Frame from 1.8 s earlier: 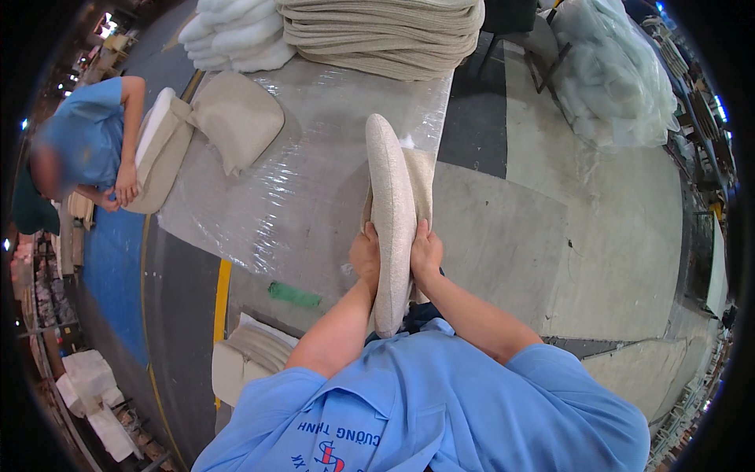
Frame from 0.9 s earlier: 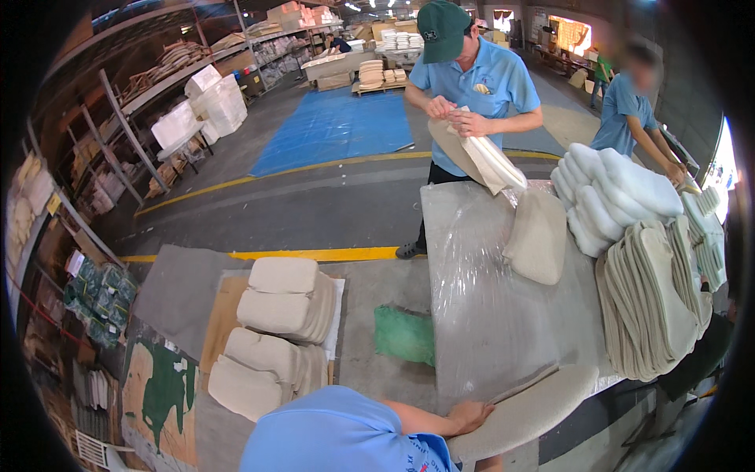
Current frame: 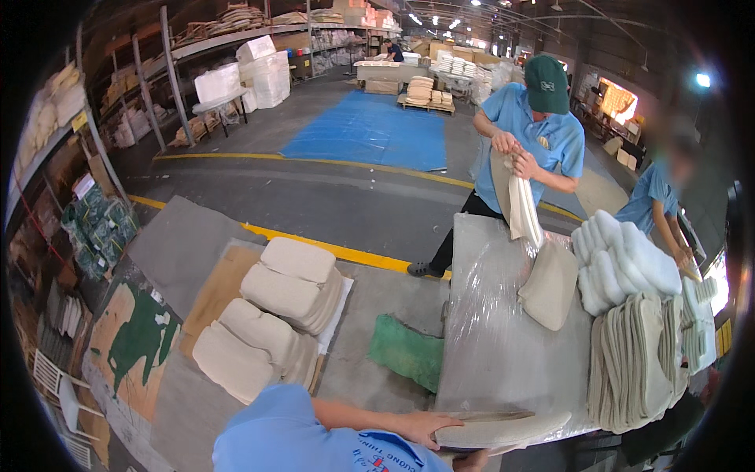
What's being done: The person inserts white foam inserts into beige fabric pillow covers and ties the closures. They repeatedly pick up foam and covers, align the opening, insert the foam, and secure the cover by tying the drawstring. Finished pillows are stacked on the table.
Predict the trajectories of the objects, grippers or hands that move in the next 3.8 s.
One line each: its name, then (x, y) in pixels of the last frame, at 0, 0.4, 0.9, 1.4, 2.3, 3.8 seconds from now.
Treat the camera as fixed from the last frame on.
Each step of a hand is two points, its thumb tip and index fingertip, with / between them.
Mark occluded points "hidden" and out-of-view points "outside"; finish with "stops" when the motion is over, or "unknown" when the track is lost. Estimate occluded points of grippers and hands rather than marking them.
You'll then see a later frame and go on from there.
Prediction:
beige pillow cover with foam insert: (498, 432) (482, 432) (479, 432) (463, 423) (457, 422) (452, 421)
left hand: (435, 450)/(464, 422) (432, 449)/(456, 417) (432, 423)/(437, 425) (405, 401)/(424, 404) (423, 425)/(405, 414) (402, 413)/(408, 415)
right hand: (489, 430)/(481, 428) (509, 446)/(520, 417) (505, 448)/(497, 426) (506, 433)/(498, 414) (419, 400)/(414, 399) (405, 403)/(414, 404)

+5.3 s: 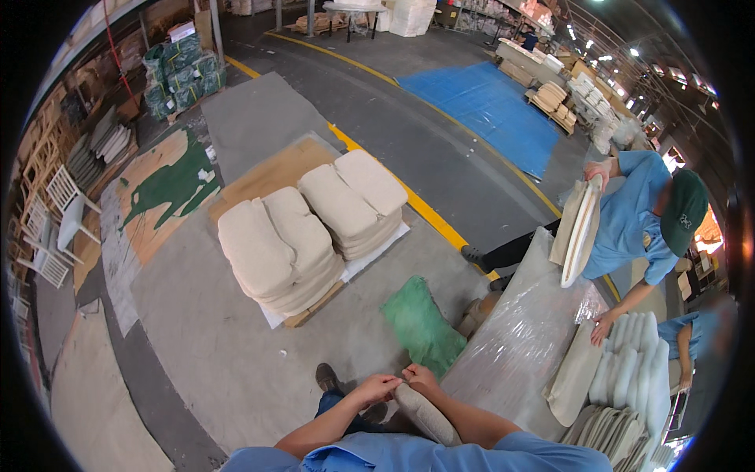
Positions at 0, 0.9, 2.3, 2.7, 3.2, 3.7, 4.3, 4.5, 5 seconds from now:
beige pillow cover with foam insert: (426, 415) (433, 434) (400, 440) (431, 429) (461, 427) (473, 426) stops
left hand: (404, 380)/(405, 385) (397, 395)/(401, 398) (392, 399)/(393, 400) (392, 388)/(395, 393) (426, 368)/(427, 377) (325, 407)/(320, 408) (323, 417)/(322, 418) (310, 416)/(311, 416) (254, 371)/(259, 367)
right hand: (400, 370)/(404, 372) (419, 376)/(419, 377) (383, 387)/(390, 381) (427, 432)/(427, 402) (473, 455)/(484, 431) (490, 433)/(499, 426) (493, 393)/(505, 385) (494, 393)/(505, 387) (498, 389)/(507, 385)

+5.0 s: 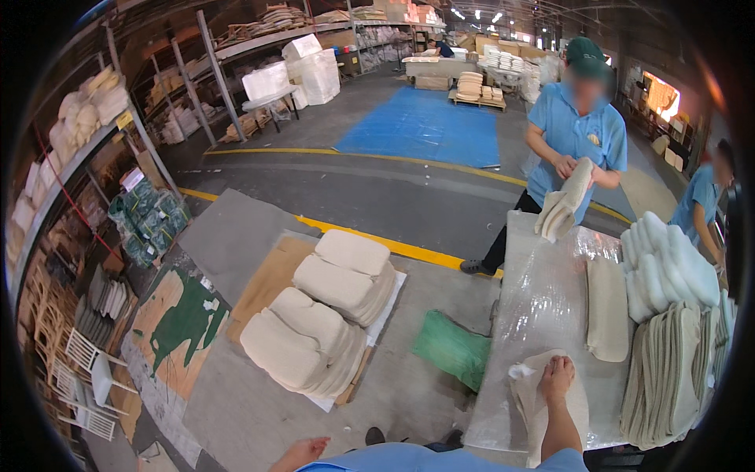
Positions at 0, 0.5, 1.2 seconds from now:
beige pillow cover with foam insert: (544, 405) (551, 402) (575, 369)
left hand: (325, 446)/(329, 441) (372, 388)/(379, 382) (551, 326)/(565, 332)
right hand: (547, 366)/(553, 357) (574, 390)/(588, 386) (550, 430)/(578, 421)

